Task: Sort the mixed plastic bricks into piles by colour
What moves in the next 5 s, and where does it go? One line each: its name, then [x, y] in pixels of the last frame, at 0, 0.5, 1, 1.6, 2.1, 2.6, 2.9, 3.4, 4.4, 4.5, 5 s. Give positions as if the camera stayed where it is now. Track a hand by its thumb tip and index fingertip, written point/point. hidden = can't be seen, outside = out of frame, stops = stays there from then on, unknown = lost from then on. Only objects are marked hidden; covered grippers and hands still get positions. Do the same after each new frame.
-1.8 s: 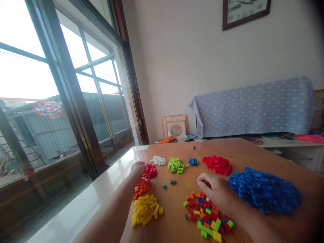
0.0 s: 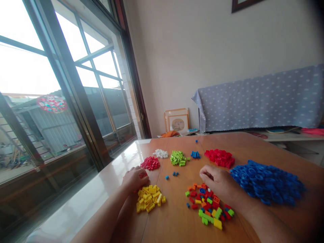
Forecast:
left hand: [147, 178]/[146, 177] [148, 178]/[146, 178] [146, 177]/[144, 178] [147, 177]/[148, 174] [144, 173]/[146, 173] [123, 166]/[128, 168] [127, 165]/[130, 167] [139, 167]/[139, 173] [152, 166]/[150, 171] [162, 170]/[161, 174] [191, 193]/[192, 196]
right hand: [203, 175]/[204, 180] [204, 176]/[204, 180] [203, 176]/[205, 181] [202, 175]/[204, 181] [202, 176]/[204, 181] [202, 175]/[204, 181] [202, 175]/[204, 181] [201, 176]/[203, 182] [207, 175]/[208, 180] [208, 177]/[209, 182] [219, 187]/[217, 189]

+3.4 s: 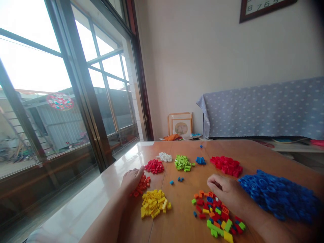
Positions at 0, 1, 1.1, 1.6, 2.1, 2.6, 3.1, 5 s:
lime green brick: [228, 225] [228, 225] [228, 225] [228, 225] [228, 225] [224, 224] [218, 211] hidden
left hand: [144, 170]/[143, 176] [158, 170]/[156, 175] [170, 174]/[168, 178] [199, 201]/[200, 204] [201, 206]/[203, 210] [199, 206]/[202, 210] [201, 208]/[204, 212] [194, 199]/[196, 201]
right hand: [210, 183]/[212, 190] [216, 182]/[217, 188] [217, 185]/[218, 190] [229, 197]/[226, 199] [223, 205]/[216, 202] [233, 228]/[228, 218] [229, 217]/[221, 213] unknown

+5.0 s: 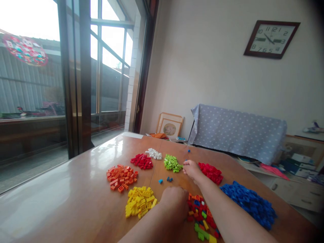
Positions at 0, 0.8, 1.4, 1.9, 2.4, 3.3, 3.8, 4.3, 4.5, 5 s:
small orange brick: hidden [201, 198] [201, 198] [198, 195] hidden hidden [188, 184] hidden hidden hidden
left hand: [187, 201]/[186, 203] [185, 199]/[186, 202] [184, 201]/[187, 203] [186, 200]/[187, 203] [187, 200]/[188, 202] [190, 199]/[191, 200] [189, 186]/[186, 184] [135, 160]/[134, 157] [128, 162]/[124, 159] [146, 157]/[144, 155]

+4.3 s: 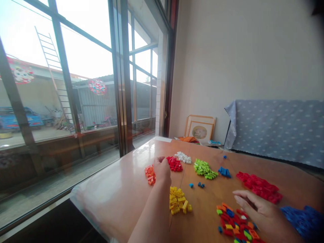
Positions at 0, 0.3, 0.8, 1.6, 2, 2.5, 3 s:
pile of orange bricks: [150, 174] [150, 174] [150, 174] [150, 174] [150, 174] [159, 175] [162, 176]
left hand: [166, 161]/[164, 157] [160, 161]/[157, 159] [175, 158]/[173, 156] [177, 154]/[177, 150] [161, 155]/[161, 154] [163, 156]/[163, 159] unknown
right hand: [237, 200]/[233, 196] [239, 200]/[235, 197] [245, 199]/[242, 196] [249, 198]/[244, 198] [250, 197]/[245, 196] [253, 196]/[250, 197] [257, 195]/[254, 198]

